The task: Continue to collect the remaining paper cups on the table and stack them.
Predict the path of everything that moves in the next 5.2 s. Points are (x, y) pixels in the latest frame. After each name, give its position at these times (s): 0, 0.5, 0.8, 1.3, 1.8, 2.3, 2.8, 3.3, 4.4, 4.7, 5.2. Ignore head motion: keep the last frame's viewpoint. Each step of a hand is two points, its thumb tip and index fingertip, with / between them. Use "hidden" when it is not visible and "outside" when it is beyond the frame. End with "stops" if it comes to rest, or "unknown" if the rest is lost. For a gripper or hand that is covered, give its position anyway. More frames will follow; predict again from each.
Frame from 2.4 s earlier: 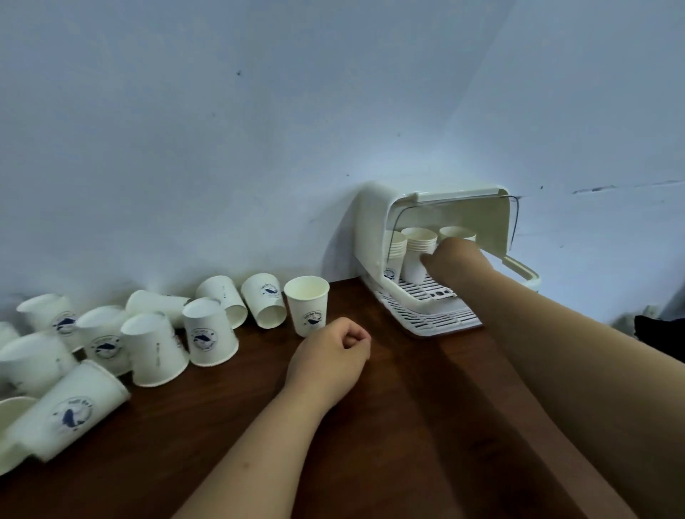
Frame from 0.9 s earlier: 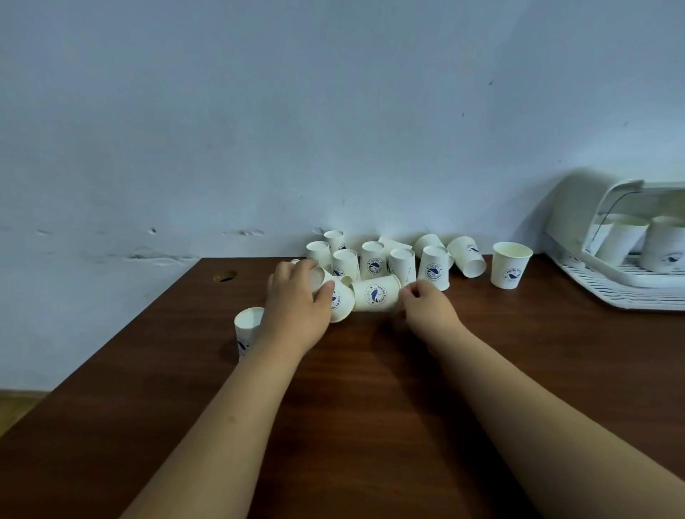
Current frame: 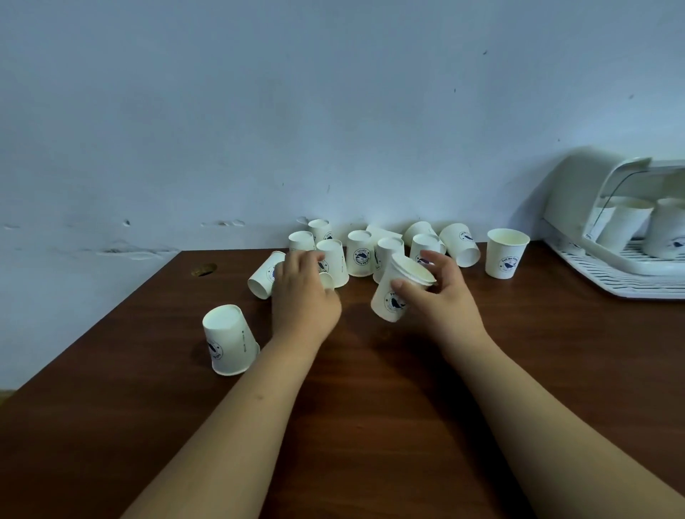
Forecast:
white paper cup: (400, 289) (392, 301) (383, 310) (382, 314) (356, 310) (299, 312) (321, 315) (328, 297) (343, 299) stops
white paper cup: (322, 280) (325, 259) (365, 260) (379, 272) hidden hidden hidden hidden hidden hidden hidden
white paper cup: (230, 340) (230, 340) (230, 340) (230, 340) (230, 340) (217, 329) (268, 292) hidden hidden hidden hidden
white paper cup: (268, 275) (268, 275) (268, 275) (268, 275) (268, 275) (268, 275) (273, 275) (279, 274) (281, 271) (300, 238) (343, 271)
left hand: (321, 291)/(321, 262) (341, 266)/(318, 244) (369, 263)/(356, 241) (353, 281)/(349, 251) (268, 269)/(260, 235) (243, 344)/(220, 319) (248, 315)/(279, 252) (262, 293)/(294, 262) (261, 273)/(260, 267) (265, 238)/(276, 236) (321, 266)/(326, 264)
right hand: (392, 282)/(419, 252) (376, 309)/(397, 278) (370, 317)/(383, 279) (370, 315)/(382, 280) (343, 319)/(356, 281) (284, 339)/(307, 290) (304, 336)/(318, 300) (314, 314)/(333, 282) (330, 296)/(351, 276) (328, 303)/(347, 279) (331, 308)/(349, 281)

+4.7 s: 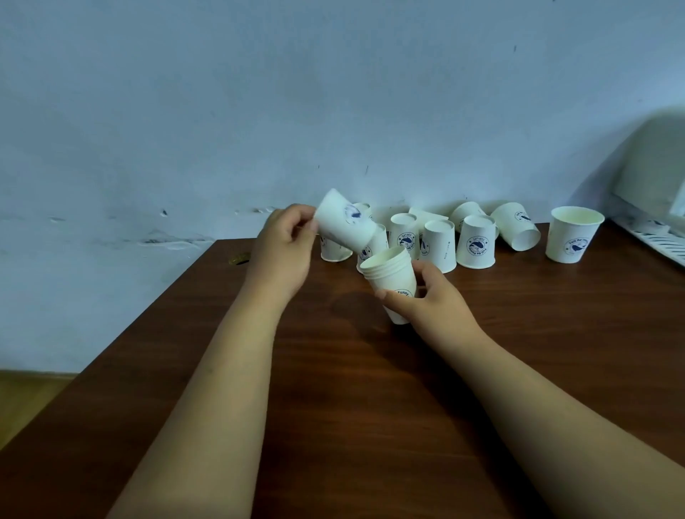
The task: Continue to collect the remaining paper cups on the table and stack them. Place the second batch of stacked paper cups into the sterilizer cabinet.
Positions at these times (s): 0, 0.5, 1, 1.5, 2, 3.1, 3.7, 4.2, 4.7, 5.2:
white paper cup: (394, 289) (399, 288) (494, 266) outside outside outside stops
white paper cup: (345, 222) (392, 257) hidden hidden hidden hidden hidden hidden hidden hidden
white paper cup: (476, 242) (476, 242) (476, 242) (476, 242) (476, 242) (476, 242) (477, 240) (483, 230) (430, 240) hidden
white paper cup: (572, 234) (572, 234) (572, 234) (572, 234) (572, 234) (560, 231) (421, 266) (416, 261) (417, 258) (395, 253)
left hand: (310, 222)/(321, 220) (371, 252)/(376, 249) (442, 233)/(451, 243) (596, 280)/(597, 291) (573, 277)/(573, 283) (547, 268)/(514, 238) (445, 275)/(420, 257) (435, 274)/(410, 254) (437, 270)/(408, 247) (413, 257)/(384, 248)
right hand: (379, 291)/(397, 266) (384, 297)/(400, 267) (479, 274)/(503, 247) outside outside (575, 231)/(575, 230) (478, 244)/(502, 228) (477, 241)/(498, 223) (460, 249)/(435, 207) (427, 260)/(446, 243)

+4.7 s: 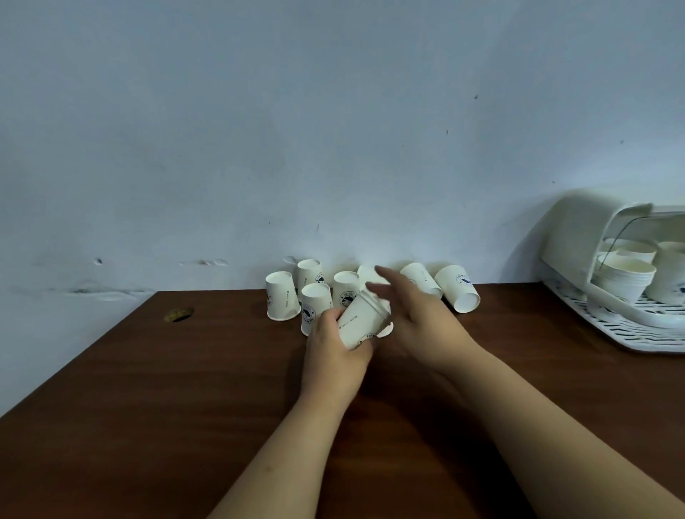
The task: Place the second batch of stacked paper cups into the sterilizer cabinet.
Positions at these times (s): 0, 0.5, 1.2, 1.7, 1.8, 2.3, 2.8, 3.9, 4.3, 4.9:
white paper cup: (316, 305) (316, 305) (316, 305) (316, 305) (316, 305) (316, 305) (322, 302) (293, 290) (291, 292) hidden
white paper cup: (381, 307) (381, 307) (353, 301) (361, 295) (358, 300) hidden hidden hidden hidden hidden
white paper cup: (361, 322) (338, 316) (322, 314) (342, 318) (344, 319) (270, 326) (271, 321) (282, 324) (280, 318) (326, 309)
left hand: (378, 337)/(351, 312) (355, 322)/(327, 311) (339, 320)/(309, 310) (357, 333)/(332, 312) (355, 339)/(333, 312) (286, 343)/(259, 327) (283, 338)/(257, 322) (302, 338)/(272, 284) (295, 328)/(279, 307) (276, 294)/(250, 275)
right hand: (400, 315)/(375, 273) (372, 323)/(392, 304) (339, 327)/(362, 302) (368, 319)/(359, 276) (371, 324)/(365, 279) (342, 306)/(341, 278) (311, 305)/(329, 263) (304, 282)/(291, 286) (324, 270)/(301, 277) (316, 309)/(332, 280)

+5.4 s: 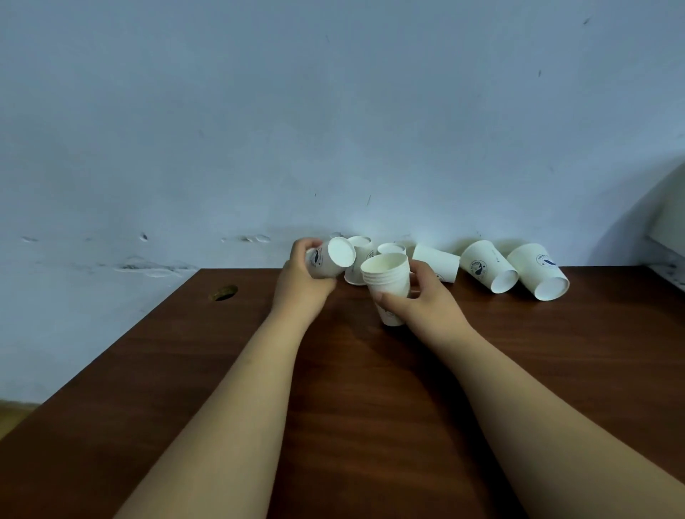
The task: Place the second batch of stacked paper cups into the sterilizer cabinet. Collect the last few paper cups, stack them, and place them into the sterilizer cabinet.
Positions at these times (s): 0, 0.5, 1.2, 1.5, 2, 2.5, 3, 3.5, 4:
white paper cup: (331, 258) (383, 256) hidden hidden hidden hidden hidden hidden hidden
white paper cup: (391, 249) (391, 249) (391, 249) (391, 249) (391, 249) (391, 249) (391, 249) (391, 249) (387, 276)
white paper cup: (389, 290) (394, 281) (660, 269) outside outside outside outside outside hidden
left hand: (334, 280)/(322, 247) (333, 259)/(366, 227) (550, 305)/(579, 300) outside outside outside (624, 333)/(662, 338) (371, 281)/(362, 251) (397, 264)/(364, 245)
right hand: (376, 293)/(393, 263) (380, 292)/(398, 264) (641, 273)/(671, 249) outside outside outside outside (462, 284)/(460, 264) (441, 292)/(452, 248)

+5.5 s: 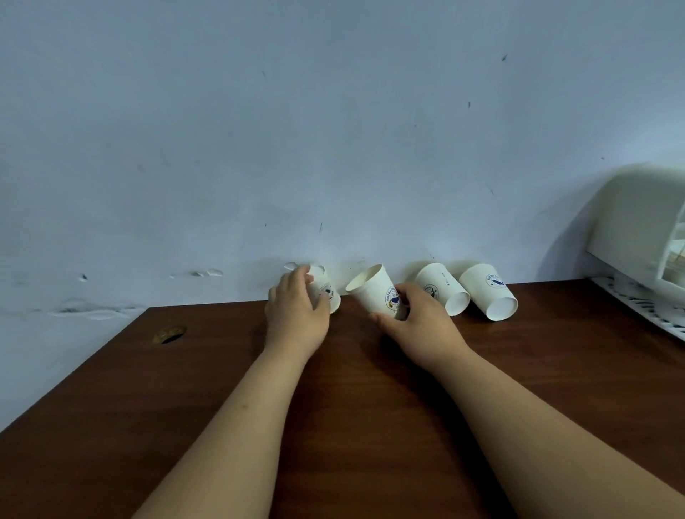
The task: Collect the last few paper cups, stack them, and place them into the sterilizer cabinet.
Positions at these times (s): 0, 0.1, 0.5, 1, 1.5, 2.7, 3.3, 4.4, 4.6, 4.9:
white paper cup: (322, 289) (325, 305) (341, 338) (324, 320) (363, 273) hidden hidden hidden hidden hidden
white paper cup: (376, 293) (376, 293) (382, 293) (386, 290) (377, 300) (319, 273) hidden hidden hidden hidden
white paper cup: (442, 288) (442, 288) (442, 288) (442, 288) (442, 288) (395, 292) (363, 293) hidden hidden hidden
white paper cup: (488, 291) (488, 291) (488, 291) (488, 291) (488, 291) (488, 291) (488, 291) (502, 308) (566, 330) outside
left hand: (324, 293)/(307, 271) (317, 284)/(285, 270) (359, 314)/(346, 301) (341, 321)/(335, 302) (371, 263)/(349, 249) (314, 256)/(287, 259) (375, 278)/(351, 260) (498, 279)/(466, 262) (568, 312)/(532, 287) outside/(645, 297)
right hand: (373, 315)/(388, 294) (374, 314)/(389, 295) (378, 313)/(393, 298) (381, 309)/(398, 295) (372, 319)/(383, 291) (400, 317)/(411, 284) (384, 308)/(387, 283) (507, 359)/(509, 315) (549, 374)/(558, 329) (673, 392)/(677, 352)

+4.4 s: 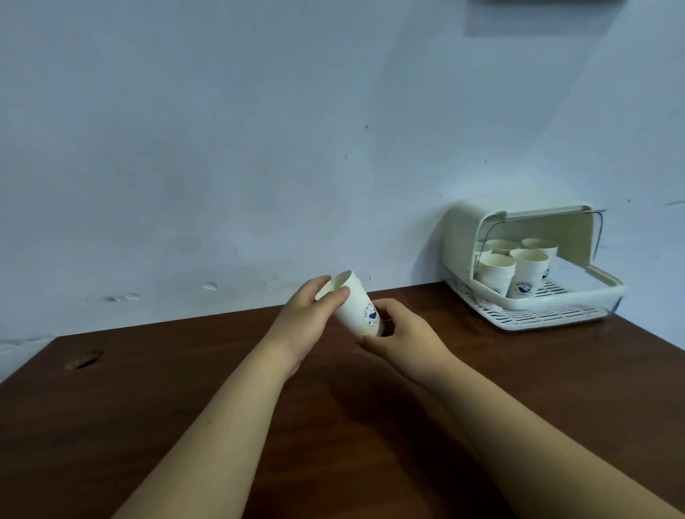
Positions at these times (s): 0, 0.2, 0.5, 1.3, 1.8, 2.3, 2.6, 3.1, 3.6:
white paper cup: (354, 306) (389, 316) (470, 324) (581, 251) (573, 265) (603, 269) stops
clear sterilizer cabinet lid: (544, 214) (544, 214) (544, 214) (544, 214) (544, 214) (527, 214) (533, 215) (555, 244) (568, 253)
left hand: (347, 286)/(337, 275) (384, 304)/(375, 290) (471, 316)/(440, 291) (480, 325)/(472, 319) (481, 323)/(474, 317) (478, 330)/(471, 321) (491, 253)/(480, 229) (515, 289)/(503, 257) (485, 318)/(481, 300)
right hand: (362, 341)/(364, 311) (383, 347)/(392, 317) (446, 347)/(455, 324) (556, 259)/(587, 237) (555, 284)/(576, 253) (559, 242)/(565, 226) (557, 243)/(539, 201) (589, 295)/(565, 262) (557, 310)/(546, 290)

